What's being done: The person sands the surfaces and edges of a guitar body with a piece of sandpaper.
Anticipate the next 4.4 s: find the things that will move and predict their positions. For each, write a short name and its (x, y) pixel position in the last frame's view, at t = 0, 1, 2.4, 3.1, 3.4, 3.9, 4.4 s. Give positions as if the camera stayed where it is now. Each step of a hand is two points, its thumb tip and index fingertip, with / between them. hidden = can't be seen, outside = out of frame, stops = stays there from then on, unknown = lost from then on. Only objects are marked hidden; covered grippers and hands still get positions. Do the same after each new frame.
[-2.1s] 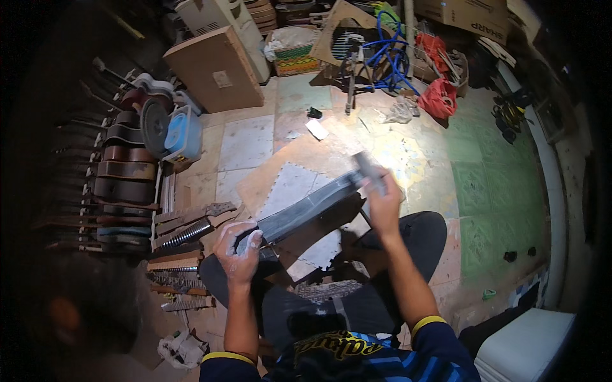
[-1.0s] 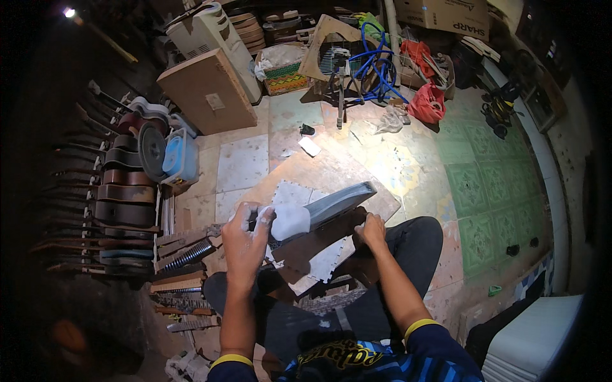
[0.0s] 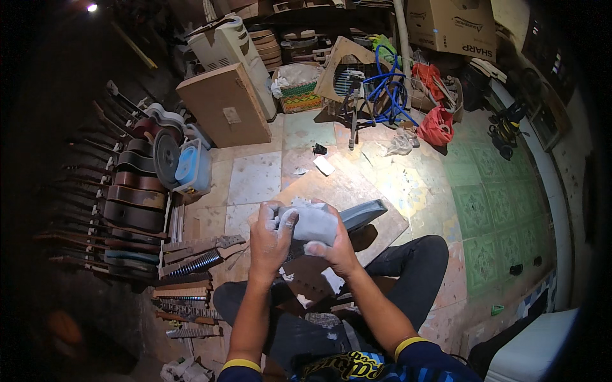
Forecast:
dark guitar body with sanded grey edge: (344, 224) (349, 226) (331, 250) (337, 253) (339, 252) (343, 251) (347, 241)
grey sandpaper sheet: (312, 223) (307, 229) (342, 257) (328, 290) (330, 292) (336, 292) (339, 272)
small rectangular sanding block: (316, 229) (310, 250) hidden hidden hidden hidden hidden
left hand: (293, 211)/(282, 210) (291, 217)/(278, 219) (322, 285)/(308, 260) (331, 283)/(312, 263) (333, 288)/(316, 267) (337, 288)/(331, 273) (341, 276)/(337, 260)
right hand: (302, 249)/(313, 202) (318, 228)/(311, 207) (335, 262)/(343, 239) (322, 304)/(326, 277) (326, 307)/(328, 280) (331, 305)/(332, 276) (335, 291)/(334, 258)

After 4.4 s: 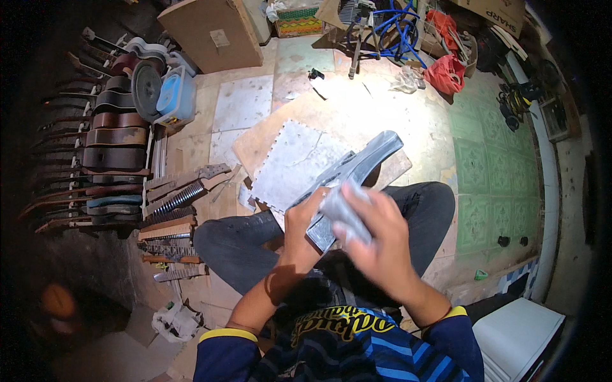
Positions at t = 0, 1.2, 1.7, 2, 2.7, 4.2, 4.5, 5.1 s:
dark guitar body with sanded grey edge: (352, 174) (373, 170) (369, 171) (357, 177) (349, 175) (355, 176) (357, 174) (358, 183)
grey sandpaper sheet: (344, 213) (389, 235) (373, 232) (344, 240) (344, 216) (359, 217) (357, 216) (346, 250)
left hand: (343, 216)/(338, 195) (378, 197)/(374, 173) (370, 212)/(366, 185) (345, 225)/(336, 201) (335, 208)/(331, 191) (340, 213)/(335, 195) (345, 216)/(340, 196) (350, 222)/(343, 197)
right hand: (337, 237)/(339, 194) (379, 257)/(369, 233) (365, 253)/(373, 219) (335, 259)/(344, 220) (336, 243)/(333, 205) (349, 234)/(354, 196) (345, 249)/(339, 216) (344, 277)/(334, 242)

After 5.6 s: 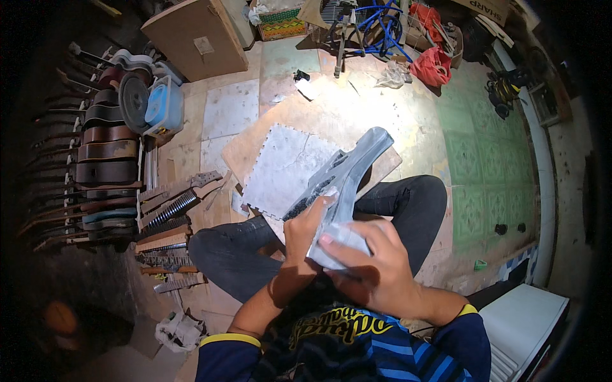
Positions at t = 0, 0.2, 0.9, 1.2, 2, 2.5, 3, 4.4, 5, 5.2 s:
grey sandpaper sheet: (338, 246) (344, 243) (358, 225) (358, 230) (341, 253) (347, 241) (365, 163) (367, 163) (380, 151) (362, 169)
left hand: (340, 220)/(332, 198) (335, 219)/(328, 198) (341, 207)/(338, 184) (347, 212)/(340, 183) (334, 211)/(331, 185) (337, 212)/(329, 186) (340, 224)/(329, 191) (336, 223)/(323, 189) (341, 222)/(326, 193) (340, 224)/(328, 192)
right hand: (335, 273)/(327, 238) (338, 266)/(336, 229) (349, 246)/(345, 209) (345, 252)/(350, 210) (342, 263)/(335, 230) (342, 257)/(340, 219) (361, 178)/(364, 149) (363, 175)/(363, 150) (370, 168)/(373, 144) (361, 179)/(361, 152)

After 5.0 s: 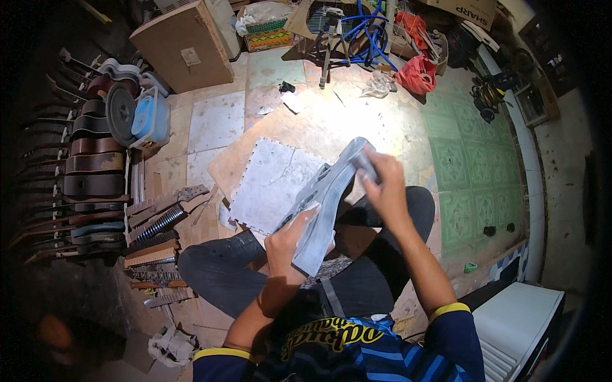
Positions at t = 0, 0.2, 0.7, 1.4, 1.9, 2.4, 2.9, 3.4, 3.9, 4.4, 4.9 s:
grey sandpaper sheet: (365, 165) (348, 184) (348, 187) (341, 203) (336, 217) (334, 221) (336, 223) (335, 227) (330, 234) (362, 154) (349, 163)
right hand: (356, 183)/(358, 158) (347, 193)/(347, 167) (346, 200)/(343, 174) (340, 214)/(335, 186) (332, 228)/(329, 196) (329, 231)/(327, 198) (331, 232)/(328, 201) (330, 235)/(327, 202) (329, 240)/(325, 207) (353, 172)/(355, 146) (345, 176)/(349, 148)

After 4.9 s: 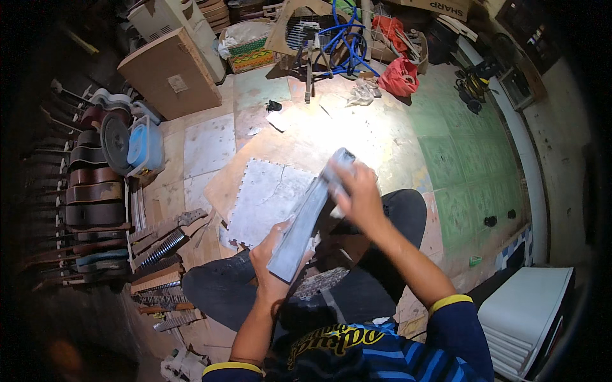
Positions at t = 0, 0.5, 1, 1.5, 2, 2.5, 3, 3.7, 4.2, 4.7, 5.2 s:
dark guitar body with sanded grey edge: (308, 212) (305, 213) (313, 207) (306, 212) (302, 215) (303, 213) (304, 212) (306, 204) (282, 213) (264, 220) (260, 228)
grey sandpaper sheet: (336, 174) (325, 187) (353, 159) (323, 211) (321, 201) (325, 189) (326, 184) (316, 247) (356, 194) (331, 229) (315, 239)
small rectangular sanding block: hidden (319, 193) (318, 197) (317, 202) (316, 207) hidden hidden hidden hidden hidden hidden
left hand: (313, 243)/(294, 221) (310, 244)/(291, 220) (315, 243)/(297, 218) (312, 243)/(294, 221) (312, 243)/(293, 222) (308, 244)/(289, 219) (309, 243)/(290, 219) (301, 239)/(283, 217) (256, 246)/(245, 223) (193, 216)/(189, 215) (228, 225)/(211, 212)
right hand: (334, 187)/(334, 160) (329, 189)/(327, 165) (346, 172)/(349, 149) (320, 219)/(313, 192) (325, 210)/(318, 184) (329, 194)/(324, 170) (329, 192)/(323, 168) (324, 253)/(301, 203) (358, 202)/(362, 157) (332, 236)/(335, 191) (317, 248)/(319, 201)

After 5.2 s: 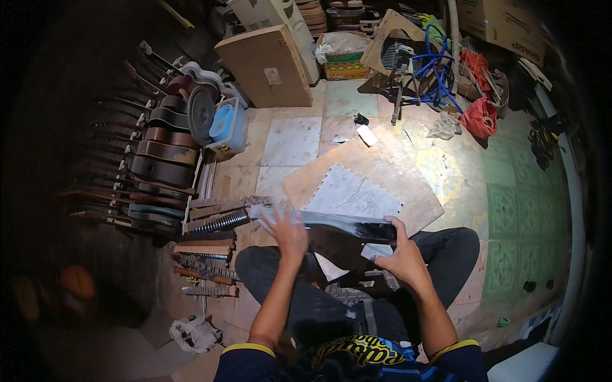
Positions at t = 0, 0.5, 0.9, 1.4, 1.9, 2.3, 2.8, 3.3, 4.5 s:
left hand: (298, 218)/(285, 201) (282, 224)/(269, 205) (343, 242)/(331, 217) (261, 220)/(248, 206) (346, 254)/(334, 224) (301, 230)/(272, 211) (299, 232)/(281, 211) (345, 248)/(322, 217) (306, 220)/(287, 204)

